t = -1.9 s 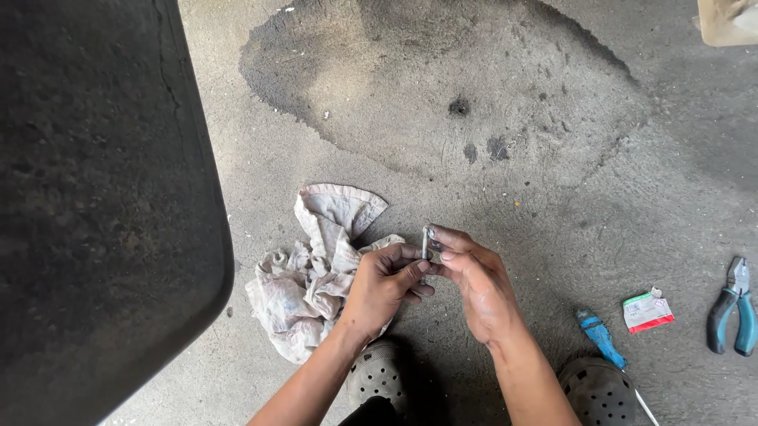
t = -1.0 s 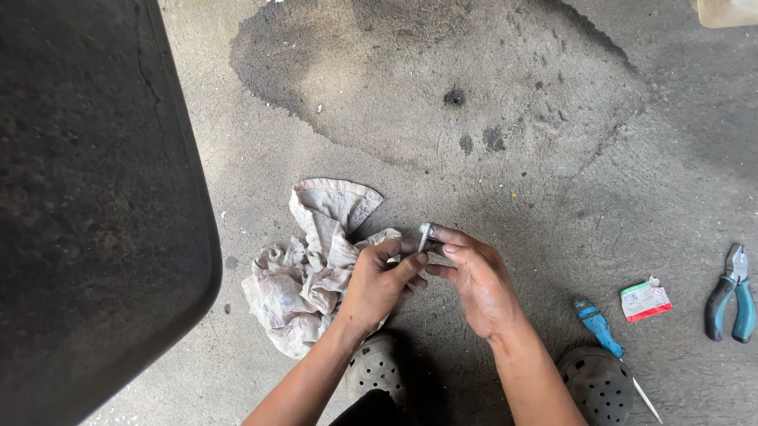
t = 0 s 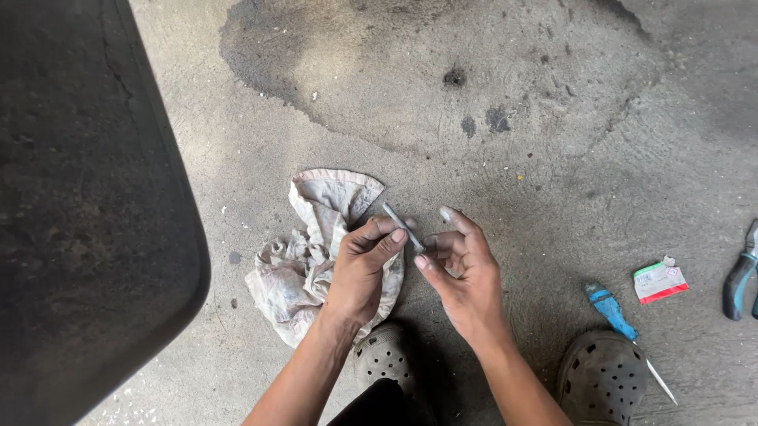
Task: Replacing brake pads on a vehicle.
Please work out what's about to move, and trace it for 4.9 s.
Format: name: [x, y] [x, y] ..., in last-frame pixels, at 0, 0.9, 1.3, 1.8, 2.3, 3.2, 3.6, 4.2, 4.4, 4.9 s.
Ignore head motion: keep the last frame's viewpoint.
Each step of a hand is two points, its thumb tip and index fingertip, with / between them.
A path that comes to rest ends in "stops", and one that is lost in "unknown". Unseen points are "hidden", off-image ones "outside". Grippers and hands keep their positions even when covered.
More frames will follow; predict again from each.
silver metal caliper pin: [404, 227] [400, 228] [400, 225] [401, 226] [398, 228] [378, 224] [382, 231] [385, 265] [376, 263] [348, 238]
dirty white rag: [315, 257] [315, 257] [315, 257] [315, 257] [315, 257] [315, 257] [329, 249] [357, 231] [355, 230] [359, 223]
left hand: [402, 235]/[409, 228] [399, 233]/[394, 232] [398, 229]/[399, 227] [396, 229]/[404, 219] [397, 229]/[398, 224] [380, 224]/[377, 223] [371, 228]/[374, 226] [379, 260]/[384, 258] [370, 258]/[381, 257] [337, 232]/[348, 228]
right hand: [418, 261]/[445, 211] [417, 270]/[417, 235] [418, 272]/[420, 231] [416, 269]/[418, 230] [412, 272]/[411, 233] [407, 277]/[416, 232] [389, 284]/[393, 281] [405, 270]/[391, 259] [402, 295]/[388, 251] [399, 274]/[410, 280]

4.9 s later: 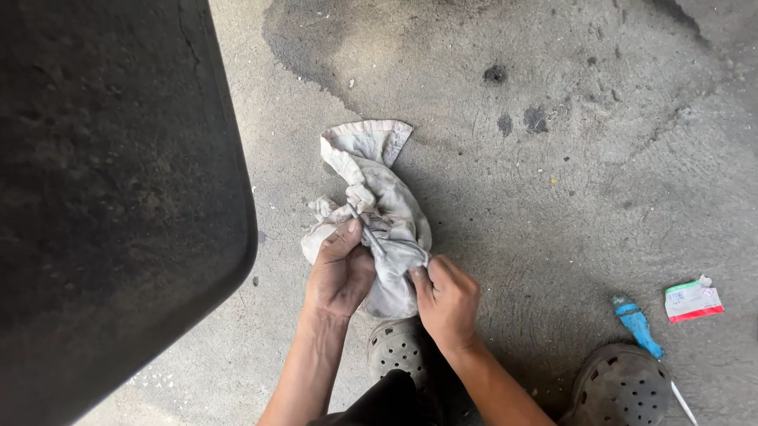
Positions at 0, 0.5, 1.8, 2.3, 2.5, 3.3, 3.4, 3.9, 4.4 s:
silver metal caliper pin: [366, 230] hidden hidden hidden hidden outside outside hidden hidden
dirty white rag: [377, 215] [367, 224] [405, 269] stops
right hand: [414, 269]/[425, 276] [438, 254]/[462, 252] unknown

